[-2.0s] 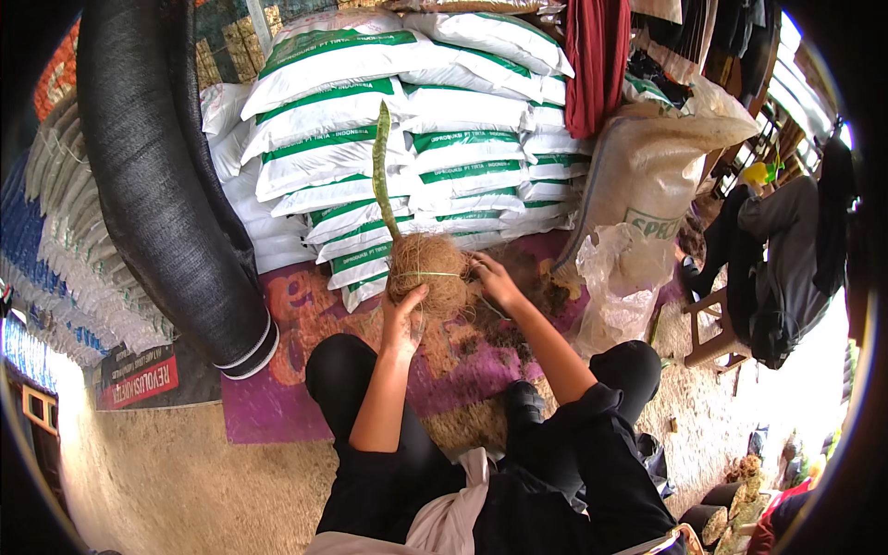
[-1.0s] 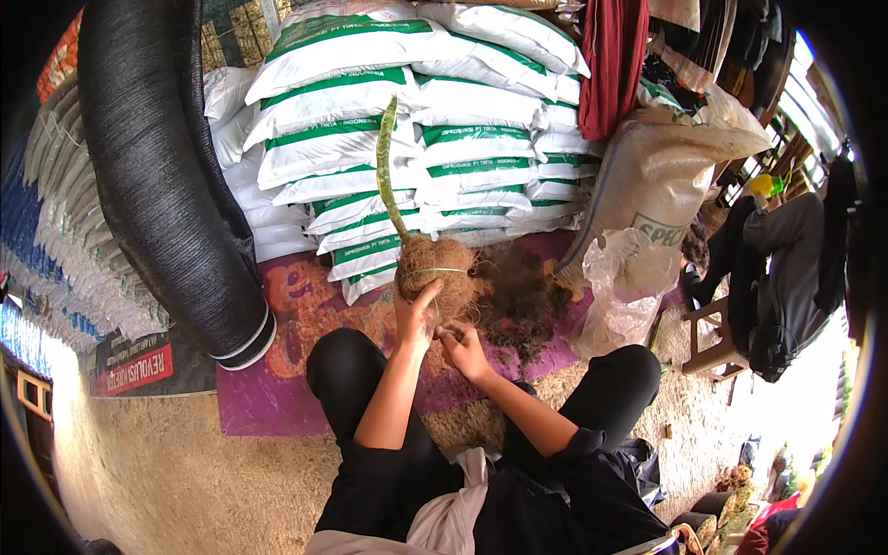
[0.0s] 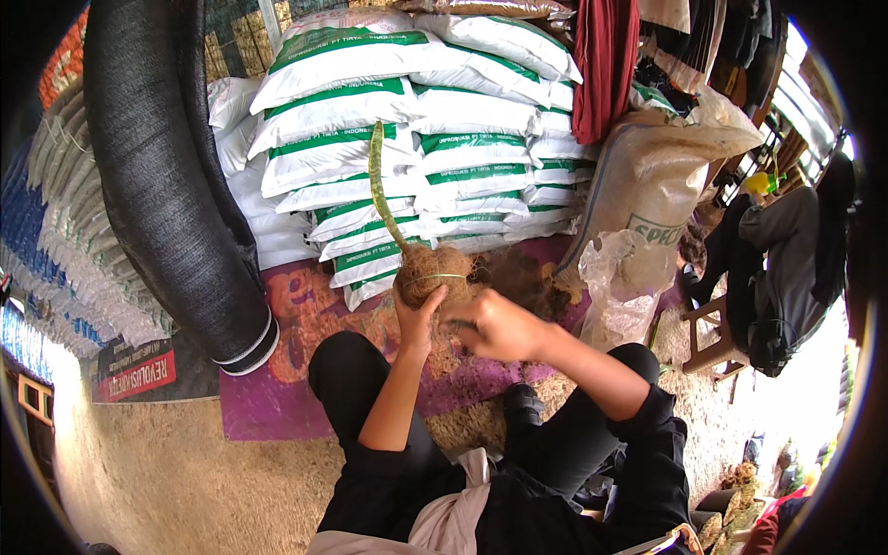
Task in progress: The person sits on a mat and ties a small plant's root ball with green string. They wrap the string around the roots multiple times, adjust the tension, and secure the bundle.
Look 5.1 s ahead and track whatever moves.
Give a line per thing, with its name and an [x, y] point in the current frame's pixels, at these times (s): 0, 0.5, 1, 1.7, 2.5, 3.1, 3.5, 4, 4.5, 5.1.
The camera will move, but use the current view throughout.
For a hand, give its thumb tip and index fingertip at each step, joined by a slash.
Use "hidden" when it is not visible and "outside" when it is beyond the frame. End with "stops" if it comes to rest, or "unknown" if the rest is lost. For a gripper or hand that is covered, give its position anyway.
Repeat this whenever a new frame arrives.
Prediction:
snake plant with fibre-wrapped root ball: [431, 273] [437, 278] [440, 279] [444, 280] [452, 284] [442, 275] [439, 278] [435, 276] [426, 272] [433, 275]
thin green string: [440, 276] [443, 277] [447, 277] [446, 278] [456, 284] [446, 276] [443, 277] [443, 272] stops
left hand: [442, 288]/[415, 267] [442, 290]/[417, 270] [439, 288]/[421, 272] [445, 293]/[424, 274] [457, 303]/[437, 272] [439, 286]/[424, 267] [434, 285]/[424, 270] [433, 280]/[421, 267] [422, 278]/[413, 266] [431, 280]/[416, 267]
right hand: [464, 333]/[445, 325] [469, 270]/[447, 254] [463, 256]/[455, 246] [452, 256]/[443, 245] [466, 203]/[470, 203] [452, 316]/[452, 311] [447, 339]/[449, 341] [460, 378]/[465, 377] [485, 363]/[493, 350] [446, 327]/[442, 330]

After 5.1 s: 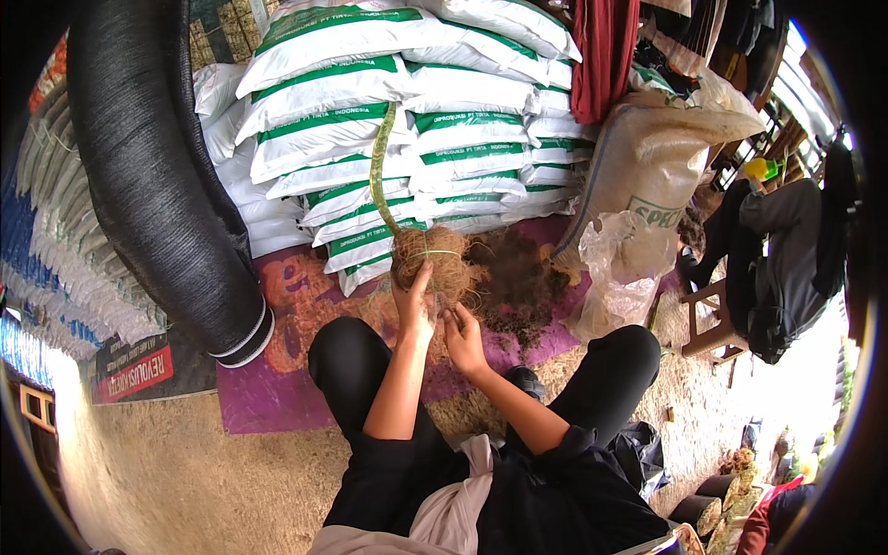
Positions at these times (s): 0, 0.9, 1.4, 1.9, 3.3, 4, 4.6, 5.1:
snake plant with fibre-wrapped root ball: [430, 258] [435, 263] [424, 265] [435, 270] [436, 266] [439, 270] [435, 270] [437, 279]
thin green string: [436, 253] [438, 257] [435, 269] [438, 272] [447, 268] [446, 270] [442, 270] [448, 294]
left hand: [428, 264]/[413, 250] [423, 262]/[417, 249] [421, 270]/[417, 248] [426, 278]/[419, 256] [423, 275]/[420, 258] [428, 276]/[418, 261] [422, 278]/[421, 258] [429, 293]/[413, 269]
right hand: [444, 312]/[441, 315] [456, 351]/[443, 339] [461, 262]/[444, 248] [448, 215]/[439, 209] [449, 313]/[453, 325] [452, 321]/[456, 313] [456, 290]/[470, 226] [451, 316]/[444, 253]

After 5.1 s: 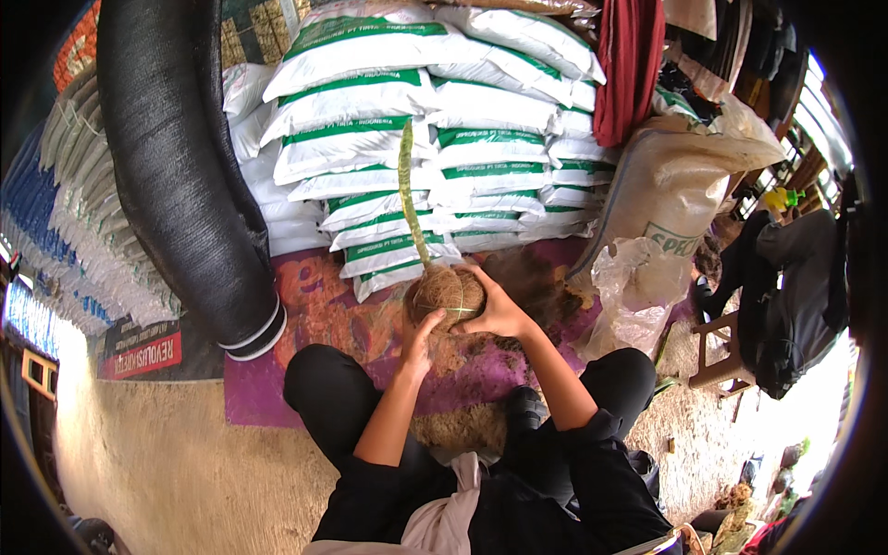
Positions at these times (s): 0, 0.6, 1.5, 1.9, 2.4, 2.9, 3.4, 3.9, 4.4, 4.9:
snake plant with fibre-wrapped root ball: [445, 293] [446, 331] [451, 349] [449, 347] [435, 338] [429, 326] [458, 350] stops
thin green string: [457, 308] [451, 342] hidden hidden hidden hidden hidden hidden hidden hidden
thin green string: hidden hidden hidden hidden hidden hidden [437, 220] [475, 259] [467, 249] [472, 233]
left hand: [438, 306]/[424, 280] [385, 351]/[387, 352] [403, 358]/[404, 361] [367, 359]/[371, 358] [353, 347]/[343, 353] [360, 308]/[358, 312] [418, 212]/[424, 211] [466, 251]/[472, 249] [435, 234]/[443, 243] [414, 219]/[431, 230]
right hand: [457, 330]/[455, 267] [445, 354]/[459, 319] [451, 369]/[472, 340] [447, 350]/[461, 324] [429, 350]/[435, 331] [419, 343]/[421, 324] [457, 209]/[449, 200] [489, 254]/[479, 249] [495, 238]/[490, 238] [519, 224]/[521, 223]

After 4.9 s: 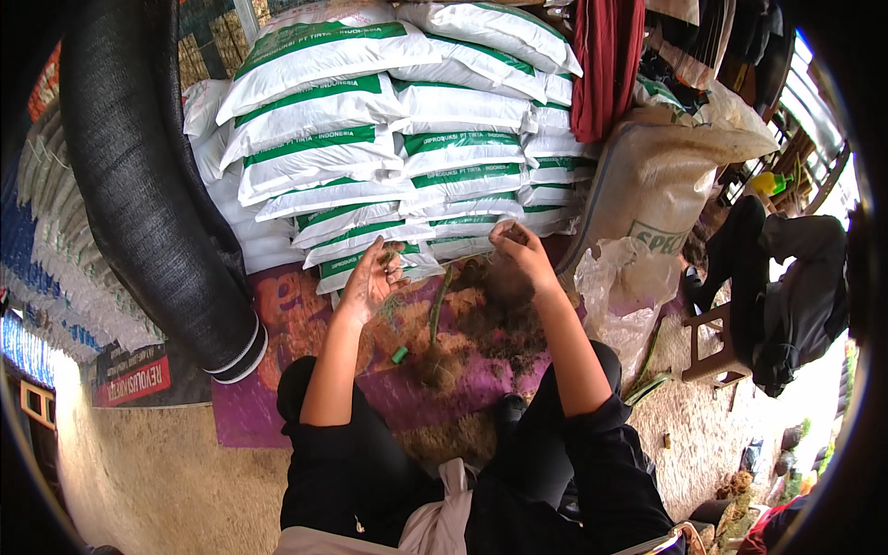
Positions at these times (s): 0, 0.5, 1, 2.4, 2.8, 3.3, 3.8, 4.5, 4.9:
thin green string: [444, 250] [458, 240] [450, 241] [424, 256] [422, 249] [458, 262] [436, 250] [440, 239] [471, 262]
left hand: [380, 239]/[401, 248] [390, 251]/[393, 256] [346, 237]/[350, 236] [314, 243]/[350, 233] [291, 241]/[322, 231] [321, 241]/[376, 231] [341, 240]/[355, 242] [296, 250]/[296, 246] [317, 285]/[314, 279]
right hand: [494, 236]/[497, 235] [524, 226]/[531, 223] [547, 213]/[543, 220] [473, 248]/[469, 254] [499, 232]/[494, 232] [513, 232]/[521, 215] [495, 237]/[504, 247] [570, 215]/[575, 230] [635, 226]/[642, 225]

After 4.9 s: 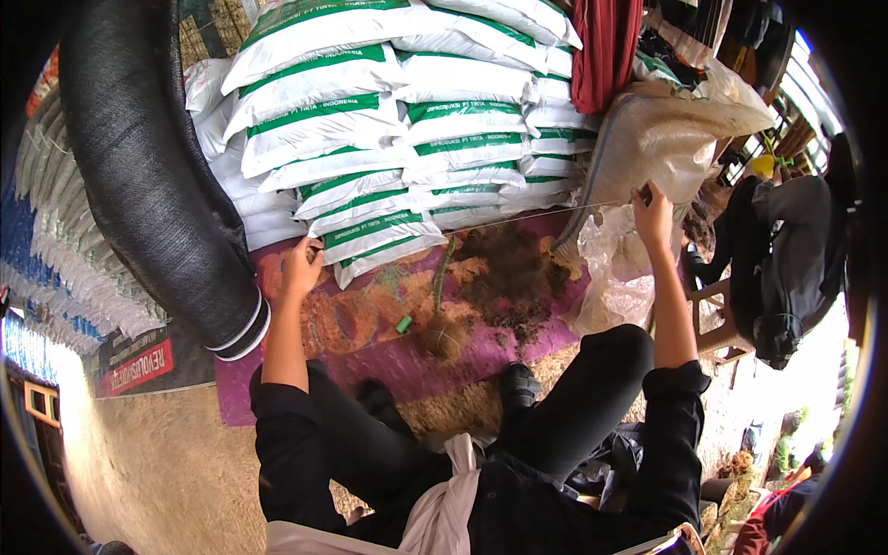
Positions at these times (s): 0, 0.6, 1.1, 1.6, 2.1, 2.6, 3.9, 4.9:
thin green string: [479, 225] [502, 243] [475, 279] [463, 247] [479, 265] [477, 270] [497, 275] [499, 282]
left hand: [325, 251]/[322, 246] [317, 273]/[311, 269] [414, 267]/[415, 250] [394, 258]/[392, 249] [429, 262]/[422, 248] [448, 275]/[447, 277] [442, 294]/[438, 289] [436, 340]/[421, 354]
right hand: [639, 194]/[646, 193] [699, 201]/[702, 192] [514, 252]/[504, 217] [491, 244]/[490, 251] [502, 263]/[498, 264] [506, 265]/[506, 263] [543, 233]/[545, 204] [539, 281]/[540, 278]

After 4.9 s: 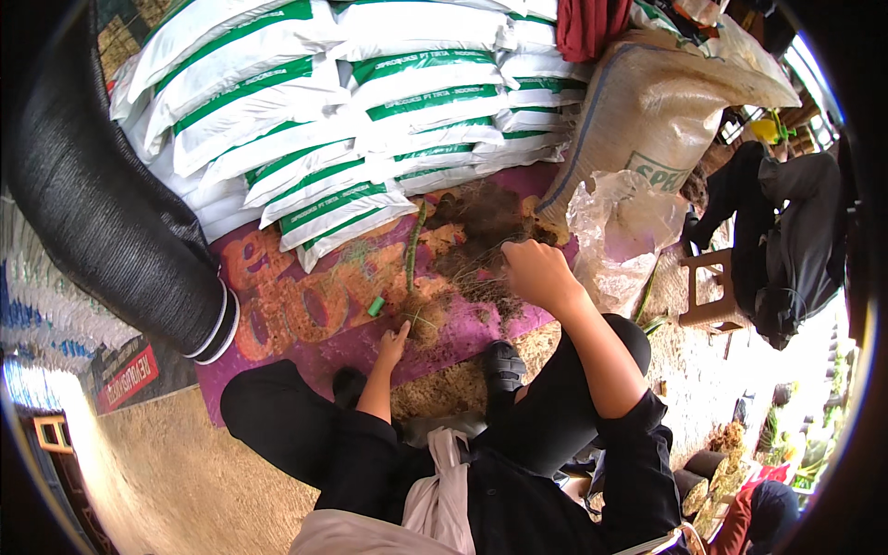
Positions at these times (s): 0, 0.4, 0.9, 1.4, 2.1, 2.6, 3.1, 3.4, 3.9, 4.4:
snake plant with fibre-wrapped root ball: [420, 318] [421, 315] [431, 306] [420, 282] [317, 234] [309, 243] [318, 242] [317, 243] [316, 246] [321, 251]
thin green string: hidden hidden hidden [419, 301] [335, 241] [323, 251] [326, 253] [328, 255] [332, 257] [336, 263]
thin green string: [469, 269] [498, 277] [504, 277] [502, 252] [473, 253] [293, 152] [310, 264] [314, 269] [341, 289] [359, 302]
left hand: [409, 321]/[396, 334] [431, 314]/[390, 325] [426, 307]/[420, 316] [393, 300]/[397, 287] [301, 246]/[315, 225] [310, 262]/[306, 233] [306, 250]/[318, 233] [307, 248]/[315, 233] [295, 252]/[317, 234] [297, 255]/[323, 238]
right hand: [516, 266]/[518, 262] [528, 275]/[532, 267] [520, 258]/[528, 250] [519, 224]/[531, 216] [476, 228]/[477, 222] [292, 55]/[292, 49] [317, 250]/[310, 236] [330, 272]/[325, 256] [356, 302]/[360, 294] [381, 308]/[383, 312]

